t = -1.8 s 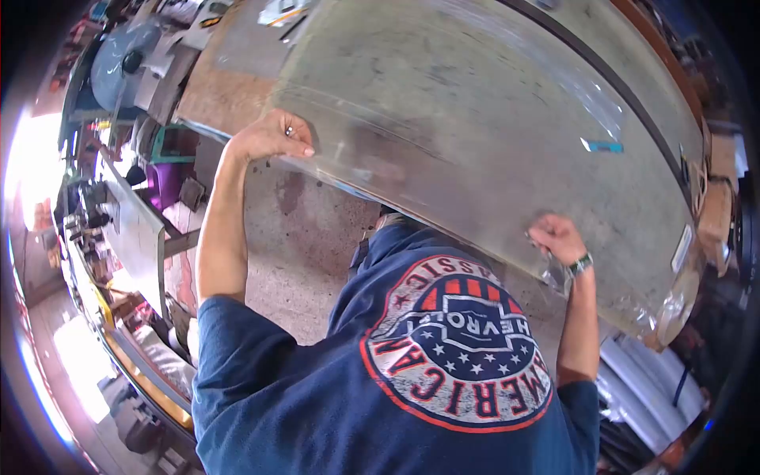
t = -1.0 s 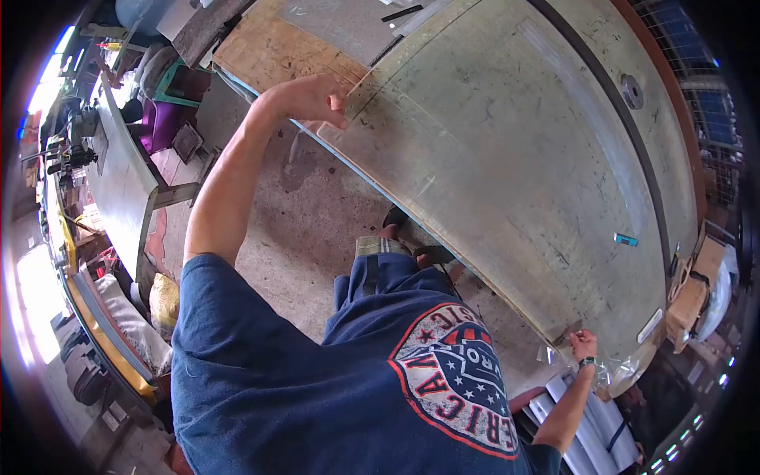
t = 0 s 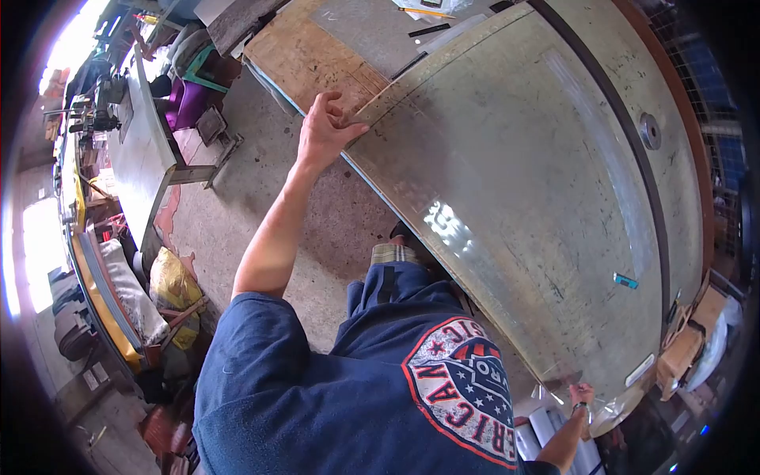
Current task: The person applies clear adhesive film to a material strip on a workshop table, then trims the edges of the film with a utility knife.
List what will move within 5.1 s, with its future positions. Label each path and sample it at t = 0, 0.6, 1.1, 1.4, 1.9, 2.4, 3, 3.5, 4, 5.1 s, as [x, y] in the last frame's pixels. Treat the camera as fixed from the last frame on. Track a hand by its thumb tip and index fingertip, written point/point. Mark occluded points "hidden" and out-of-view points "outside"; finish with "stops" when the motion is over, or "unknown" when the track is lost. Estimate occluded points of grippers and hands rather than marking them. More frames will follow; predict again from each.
blue utility knife: [625, 281] [625, 281] [625, 281] [625, 281] [625, 281] [625, 281] [625, 281] [625, 281] [625, 281] [581, 362]
clear film strip: [451, 237] [450, 228] [459, 244] [495, 280] [503, 299] [484, 279] [489, 277] [498, 291] [514, 309] [510, 298]
left hand: [363, 127]/[341, 97] [368, 132]/[349, 111] [360, 129]/[349, 115] [356, 123]/[346, 112] [351, 118]/[340, 105] [359, 121]/[345, 109] [360, 111]/[346, 85] [535, 334]/[545, 346] stops
right hand: [571, 385]/[576, 386] [574, 386]/[580, 386] [585, 382]/[581, 381] [570, 378]/[575, 381] [562, 388]/[572, 383] [525, 351]/[546, 346] [529, 345]/[549, 347] [529, 345]/[548, 347] [536, 356]/[551, 353] [590, 356]/[595, 344]

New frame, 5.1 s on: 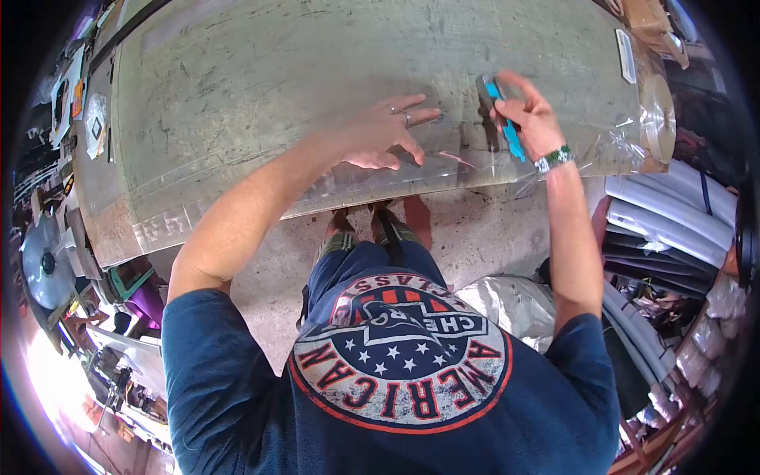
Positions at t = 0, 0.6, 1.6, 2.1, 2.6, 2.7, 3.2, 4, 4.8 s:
blue utility knife: [503, 119] [531, 122] [434, 198] [438, 193] [445, 236] [468, 245] [454, 139] [474, 133] [474, 133]
clear film strip: [297, 184] [291, 191] [283, 189] [284, 192] [285, 194] [282, 195] [274, 190] [258, 170] outside
long clear film length of the roll: hidden hidden hidden hidden hidden hidden [543, 148] [601, 158] [601, 158]
right hand: [502, 100]/[496, 82] [526, 97]/[508, 97] [417, 180]/[423, 171] [415, 171]/[418, 162] [422, 220]/[426, 208] [445, 218]/[447, 203] [443, 154]/[469, 134] [338, 103]/[343, 102] outside

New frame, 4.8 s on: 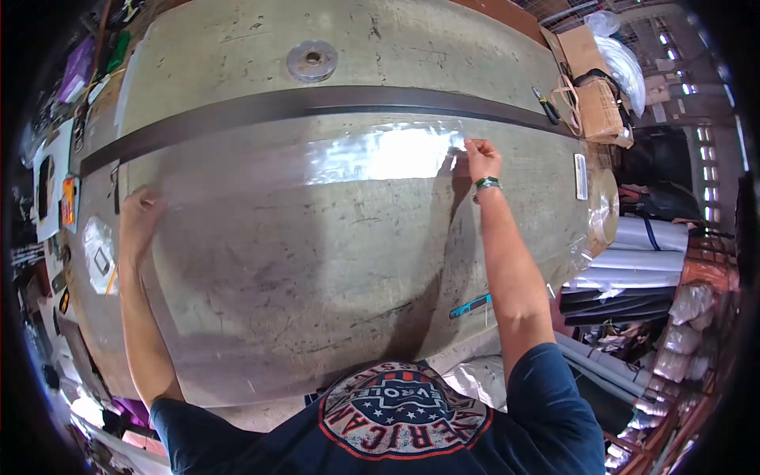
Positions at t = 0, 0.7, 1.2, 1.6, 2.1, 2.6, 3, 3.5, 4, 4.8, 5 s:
clear film strip: [321, 163] [332, 147] stops
long clear film length of the roll: [568, 267] [568, 267] [568, 267] [568, 267] [588, 287] [606, 316] [589, 373] [501, 410] [517, 327] [376, 329] [369, 331]
left hand: [163, 200]/[160, 198] [151, 211]/[129, 203] [545, 312]/[552, 297] [548, 298]/[553, 281] [547, 297]/[551, 281] [553, 300]/[555, 285] [537, 369]/[537, 356] [467, 413]/[465, 403] [405, 380]/[392, 373] [383, 344]/[372, 337] [301, 347]/[293, 339]
right hand: [466, 139]/[467, 144] [550, 288]/[559, 291] [567, 294]/[566, 297] [572, 271]/[573, 262] [556, 295]/[556, 295] [571, 333]/[573, 321] [566, 344]/[568, 326] [482, 401]/[490, 380] [579, 244]/[584, 243] [396, 343]/[386, 332] [436, 283]/[442, 281]

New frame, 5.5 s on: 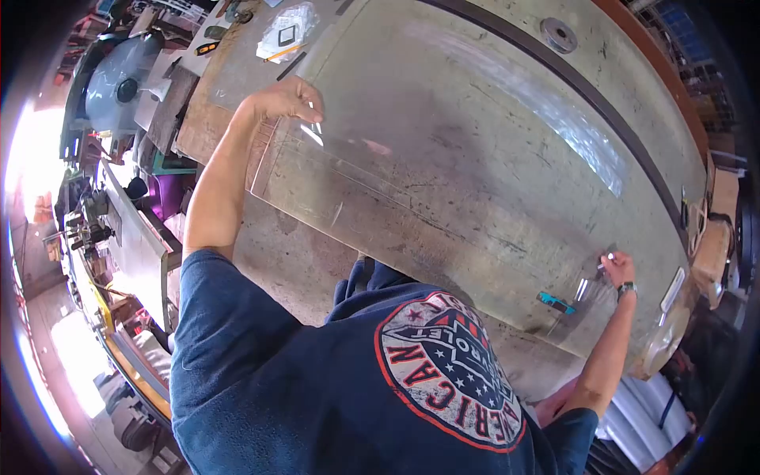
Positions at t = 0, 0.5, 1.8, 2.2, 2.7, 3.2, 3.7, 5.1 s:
long clear film length of the roll: [457, 196] [468, 185] [504, 207] [530, 222] [474, 194] [396, 146] [388, 143] [501, 204]
left hand: [321, 120]/[318, 118] [299, 109]/[292, 106] [297, 113]/[284, 108] [303, 106]/[291, 102] [305, 114]/[289, 106] [289, 106]/[281, 104] [275, 105]/[272, 100] [295, 99]/[290, 97]
right hand: [602, 258]/[608, 264] [620, 275]/[627, 274] [625, 303]/[640, 294] [580, 297]/[598, 286] [565, 284]/[587, 270] [479, 234]/[505, 213] [479, 232]/[504, 210] [536, 252]/[563, 241]

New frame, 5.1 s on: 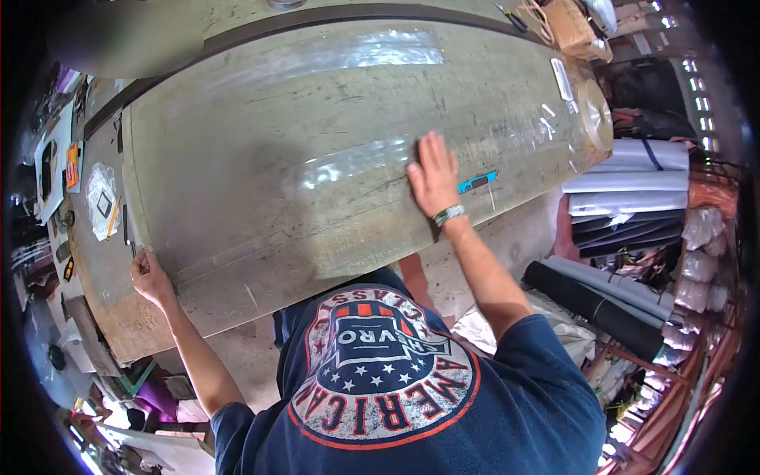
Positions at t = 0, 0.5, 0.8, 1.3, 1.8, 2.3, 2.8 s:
blue utility knife: [477, 182] [477, 182] [477, 182] [477, 182] [473, 187] [510, 194] [462, 168]
long clear film length of the roll: [350, 163] [407, 149] [375, 152] [395, 150] [373, 157] [369, 153] [363, 160]
right hand: [412, 167]/[425, 138] [477, 152]/[484, 131] [489, 175]/[491, 157] [476, 152]/[475, 136] [495, 186]/[490, 177] [500, 175]/[492, 171] [441, 145]/[438, 142]

